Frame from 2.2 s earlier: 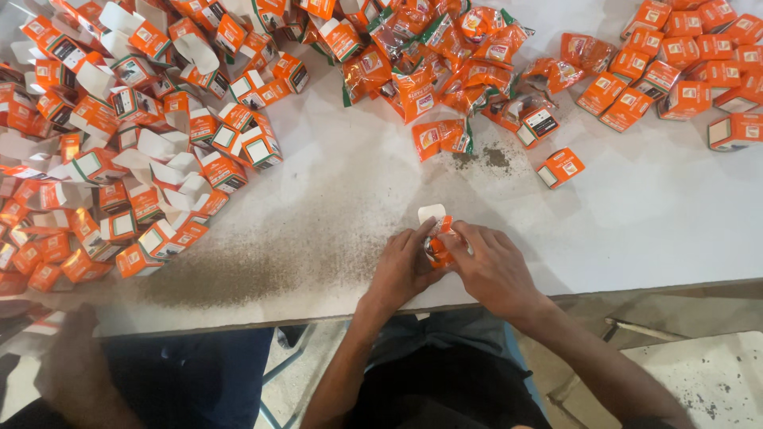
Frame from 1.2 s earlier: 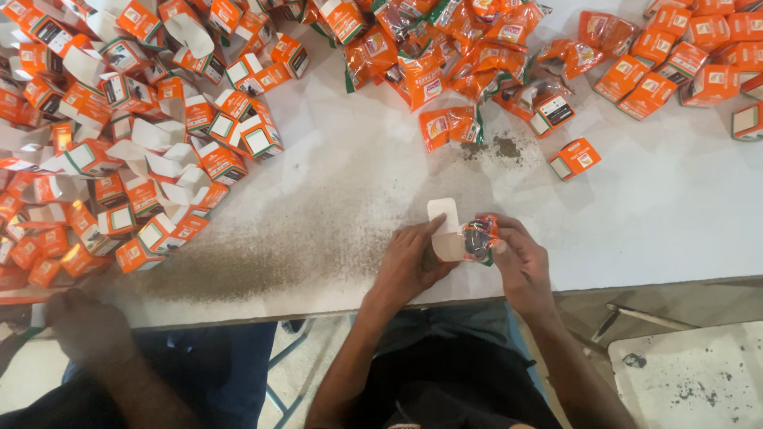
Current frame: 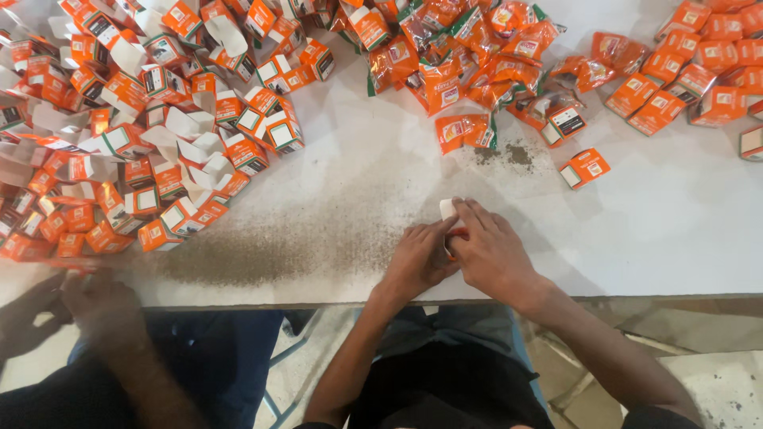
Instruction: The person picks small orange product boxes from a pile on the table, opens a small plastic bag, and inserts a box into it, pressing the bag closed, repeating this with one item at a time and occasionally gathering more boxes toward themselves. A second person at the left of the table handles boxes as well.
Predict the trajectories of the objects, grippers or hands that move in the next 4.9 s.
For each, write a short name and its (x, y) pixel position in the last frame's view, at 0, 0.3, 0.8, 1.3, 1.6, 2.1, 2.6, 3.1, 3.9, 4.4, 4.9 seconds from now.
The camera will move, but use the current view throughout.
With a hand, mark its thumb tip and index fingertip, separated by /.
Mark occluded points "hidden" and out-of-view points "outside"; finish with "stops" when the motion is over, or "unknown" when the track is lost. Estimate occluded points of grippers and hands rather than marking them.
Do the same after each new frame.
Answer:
small orange carton: (451, 232) (458, 233) (456, 234) (456, 235) (454, 237) (455, 254) (453, 249) stops
left hand: (459, 268)/(454, 215) (458, 264)/(452, 215) (465, 260)/(433, 219) (446, 261)/(449, 231) (444, 268)/(447, 244) (442, 268)/(446, 261) (449, 274)/(444, 263) (436, 282)/(441, 260) (438, 284)/(444, 271) (443, 277)/(442, 270) (443, 277)/(440, 269)
right hand: (462, 249)/(457, 239) (456, 271)/(461, 237) (459, 268)/(482, 224) (458, 266)/(459, 241) (457, 266)/(453, 246) (462, 276)/(470, 271) (457, 271)/(457, 258) (460, 270)/(456, 257) (462, 272)/(461, 266) stops

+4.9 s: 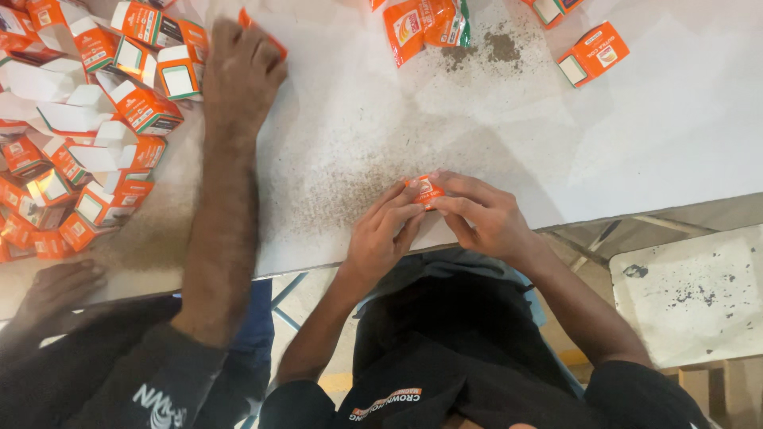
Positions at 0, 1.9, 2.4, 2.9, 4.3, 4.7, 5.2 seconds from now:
small orange carton: (426, 191) (565, 40) stops
small orange carton: hidden outside outside outside (424, 170) (429, 172) (434, 180)
left hand: (422, 212)/(416, 204) outside (283, 20)/outside (312, 2)/outside (443, 202)/(422, 135) (442, 204)/(423, 131) (446, 209)/(426, 136)

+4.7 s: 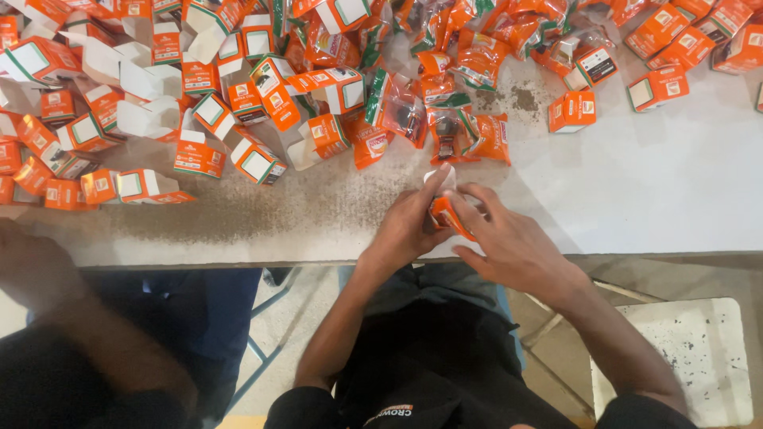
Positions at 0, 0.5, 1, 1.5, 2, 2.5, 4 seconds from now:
small orange carton: (442, 203) (445, 211) (443, 212) (443, 213) (441, 204) (431, 215) hidden
small orange carton: (320, 141) (320, 141) (320, 141) (320, 141) (320, 141) (320, 141) (334, 161)
orange pouch with green edge: (488, 138) (488, 138) (488, 138) (488, 138) (488, 138) (488, 138) (541, 156)
left hand: (449, 233)/(446, 165) (451, 239)/(447, 170) (449, 237)/(445, 174) (442, 233)/(428, 203) (428, 229)/(435, 205) (418, 241)/(426, 228) (351, 182)/(339, 174)
right hand: (460, 242)/(451, 203) (462, 226)/(453, 210) (444, 240)/(445, 209) (442, 238)/(447, 204) (445, 231)/(441, 209) (443, 236)/(444, 220) (530, 171)/(540, 154)

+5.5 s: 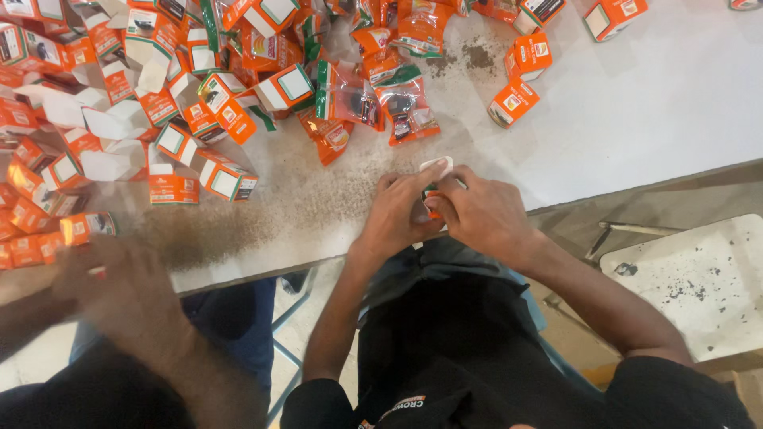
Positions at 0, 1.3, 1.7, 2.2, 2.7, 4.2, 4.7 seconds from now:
small orange carton: (436, 193) (428, 187) (425, 187) (426, 196) (422, 193) (471, 42) (471, 42)
orange pouch with green edge: (435, 209) (426, 191) hidden hidden hidden hidden hidden
small orange carton: (284, 89) (284, 89) (284, 89) (284, 89) (284, 89) (415, 174) (425, 191)
orange pouch with green edge: (407, 107) (407, 107) (407, 107) (407, 107) (407, 107) (472, 169) (430, 200)
left hand: (442, 227)/(442, 162) (428, 217)/(418, 182) (422, 212)/(420, 186) (424, 217)/(413, 210) (424, 216)/(423, 202) (438, 204)/(425, 158) (441, 204)/(428, 151)
right hand: (431, 205)/(436, 184) (438, 218)/(439, 188) (433, 212)/(427, 185) (440, 212)/(450, 206) (438, 210)/(430, 196) (480, 185)/(486, 156) (426, 197)/(433, 177)

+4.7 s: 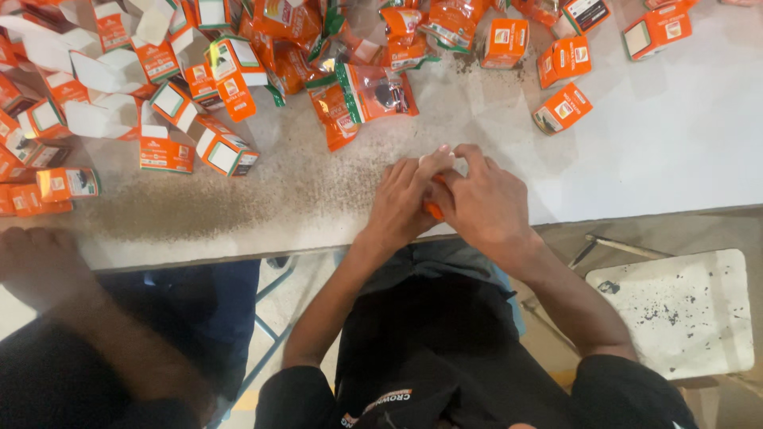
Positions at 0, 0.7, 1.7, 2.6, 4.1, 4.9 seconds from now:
small orange carton: (434, 191) (427, 187) (429, 170) (434, 173) (539, 55) (539, 55)
orange pouch with green edge: hidden hidden hidden hidden (436, 171) (460, 157)
orange pouch with green edge: hidden hidden hidden hidden (451, 146) (461, 76)
left hand: (445, 203)/(442, 149) (440, 212)/(403, 152) (429, 194)/(424, 166) (423, 192)/(425, 177) outside (429, 182)/(441, 127)
right hand: (433, 195)/(442, 175) (431, 190)/(438, 177) (437, 197)/(437, 166) (440, 189)/(437, 167) (438, 203)/(424, 181) (480, 160)/(474, 133)

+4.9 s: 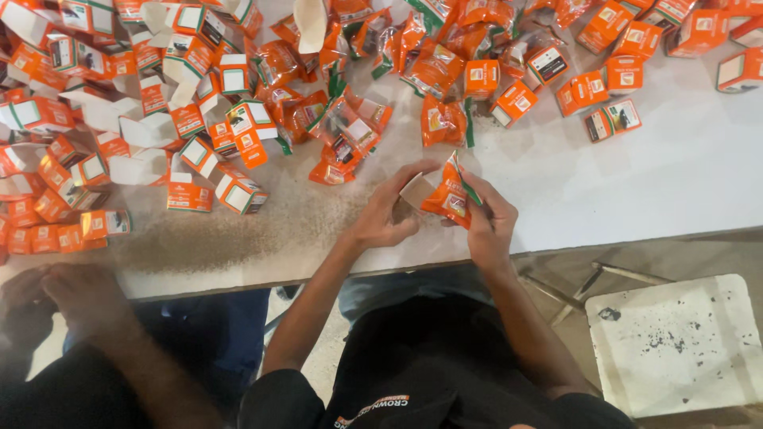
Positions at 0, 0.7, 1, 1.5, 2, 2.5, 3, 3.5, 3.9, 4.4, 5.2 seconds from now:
small orange carton: (418, 193) (420, 200) (424, 197) (439, 208) (435, 198) (434, 201) (428, 209) (424, 203) (424, 210) (500, 133) (579, 126)
orange pouch with green edge: (452, 193) (434, 196) (441, 189) (441, 213) (440, 203) (435, 203) hidden hidden hidden hidden hidden
orange pouch with green edge: (446, 122) (446, 122) (446, 122) (446, 122) (446, 122) (446, 122) (446, 122) (446, 122) (446, 122) (446, 122) (428, 127)
left hand: (423, 217)/(430, 168) (432, 224)/(419, 182) (432, 227)/(420, 181) (441, 236)/(437, 191) (448, 226)/(432, 179) (433, 227)/(418, 199) (423, 228)/(422, 219) (426, 230)/(427, 215) (423, 240)/(420, 220) (374, 142)/(342, 87) unknown
right hand: (471, 195)/(464, 171) (452, 220)/(444, 201) (459, 209)/(445, 197) (462, 224)/(449, 213) (450, 214)/(447, 193) (440, 224)/(448, 189) (440, 221)/(442, 214) (439, 223)/(433, 212) (443, 231)/(438, 219) (426, 154)/(440, 100) (439, 156)/(422, 129)

